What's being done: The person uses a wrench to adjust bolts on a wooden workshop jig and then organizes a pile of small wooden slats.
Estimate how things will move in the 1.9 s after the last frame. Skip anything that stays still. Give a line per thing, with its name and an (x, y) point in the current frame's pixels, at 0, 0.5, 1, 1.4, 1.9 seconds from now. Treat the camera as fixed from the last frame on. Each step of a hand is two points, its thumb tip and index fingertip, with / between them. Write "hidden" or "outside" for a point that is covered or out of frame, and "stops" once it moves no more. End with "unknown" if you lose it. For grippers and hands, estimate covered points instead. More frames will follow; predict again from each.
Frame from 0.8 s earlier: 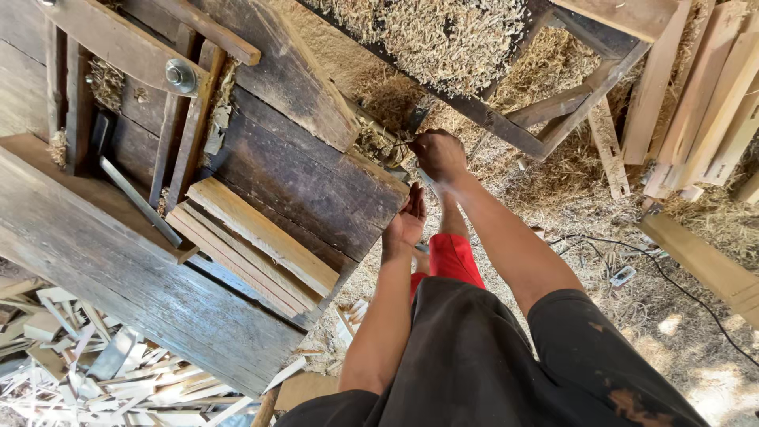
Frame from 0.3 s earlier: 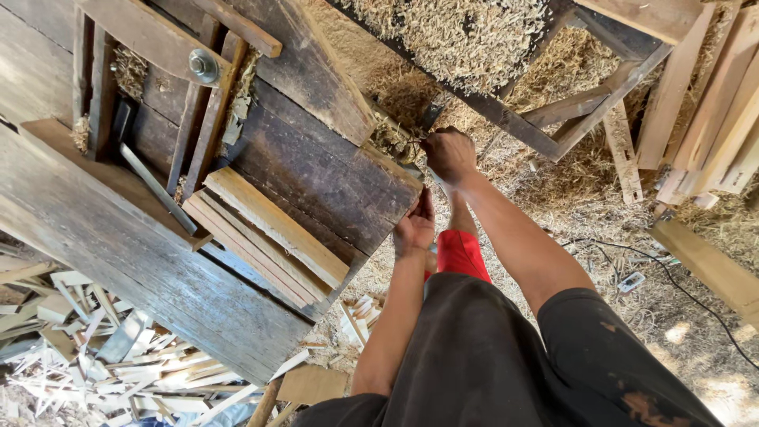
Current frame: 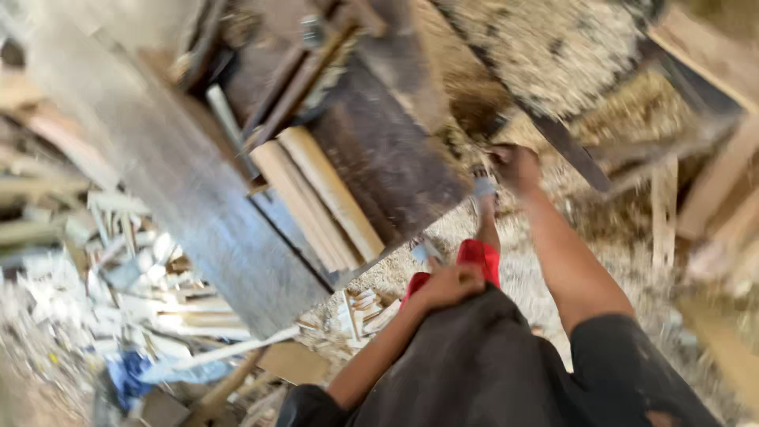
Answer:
yellowish wooden slat: (332, 192) (332, 192) (276, 221) (191, 285) (119, 186)
left hand: (482, 279)/(484, 274) (303, 284)/(314, 281) (233, 326)/(249, 309) (213, 337)/(203, 304) (176, 225)/(146, 209)
right hand: (481, 143)/(483, 131) (373, 255)/(395, 229) (313, 295)/(324, 286) (209, 366)/(223, 318) (103, 266)/(59, 228)

